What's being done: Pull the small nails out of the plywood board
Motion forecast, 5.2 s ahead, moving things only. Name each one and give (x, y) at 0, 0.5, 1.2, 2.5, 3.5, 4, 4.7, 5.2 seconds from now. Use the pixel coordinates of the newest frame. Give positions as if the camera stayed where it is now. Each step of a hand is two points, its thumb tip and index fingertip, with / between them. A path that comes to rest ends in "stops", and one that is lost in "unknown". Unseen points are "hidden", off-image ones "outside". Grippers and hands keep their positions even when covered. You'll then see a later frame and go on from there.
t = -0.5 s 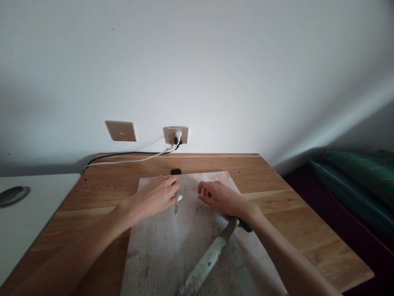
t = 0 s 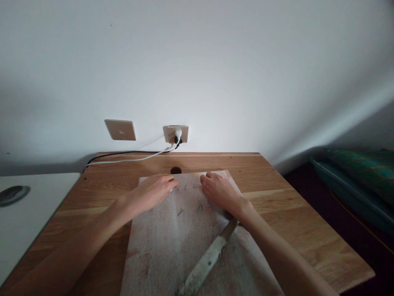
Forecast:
plywood board: (197, 240) (197, 240) (197, 240) (197, 240) (197, 238) (181, 238) (98, 251) (89, 259)
black mallet with white handle: (222, 238) (222, 238) (222, 238) (222, 238) (222, 240) (201, 237) (117, 251) (113, 254)
small metal nail: (171, 189) (171, 189) (174, 210) (174, 210) hidden hidden hidden hidden
small metal nail: (177, 188) (177, 188) (178, 193) (179, 226) (179, 226) hidden hidden hidden
small metal nail: (203, 184) (196, 207) (197, 208) (197, 208) hidden hidden hidden hidden
left hand: (168, 188)/(173, 192) (166, 186)/(170, 192) (177, 194)/(175, 195) (178, 184)/(178, 185) (149, 183)/(154, 176) (132, 183)/(132, 178) (63, 180)/(66, 180) (49, 182)/(58, 175)
right hand: (205, 184)/(203, 187) (198, 202)/(197, 203) (197, 187)/(193, 188) (190, 184)/(185, 187) (264, 263)/(266, 236) unknown

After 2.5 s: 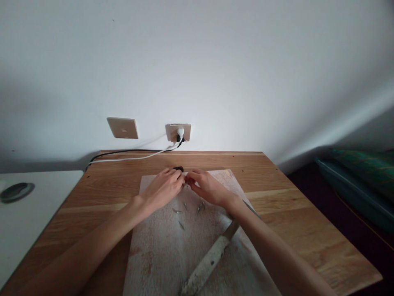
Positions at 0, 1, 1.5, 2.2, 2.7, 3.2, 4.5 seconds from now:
plywood board: (198, 239) (199, 237) (183, 236) (102, 248) (94, 255) (93, 255) (196, 253)
black mallet with white handle: (224, 239) (225, 239) (203, 236) (120, 248) (117, 251) (119, 247) (227, 259)
left hand: (181, 183)/(180, 184) (151, 182)/(156, 174) (134, 181)/(134, 176) (66, 178)/(69, 178) (52, 179)/(62, 173) (66, 180)/(73, 178) (152, 175)/(145, 178)
right hand: (192, 183)/(187, 186) (267, 263)/(270, 236) unknown

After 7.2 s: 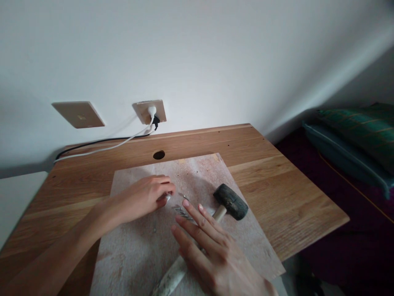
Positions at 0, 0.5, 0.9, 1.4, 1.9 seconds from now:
black mallet with white handle: (203, 234) (209, 234) stops
left hand: (167, 195)/(168, 202) (162, 188)/(165, 189) (165, 195)/(171, 196) (181, 198)/(189, 198) (182, 192)/(187, 196)
right hand: (188, 248)/(173, 232) (210, 263)/(186, 232) (225, 242)/(208, 220) (197, 250)/(189, 227) (184, 256)/(184, 237)

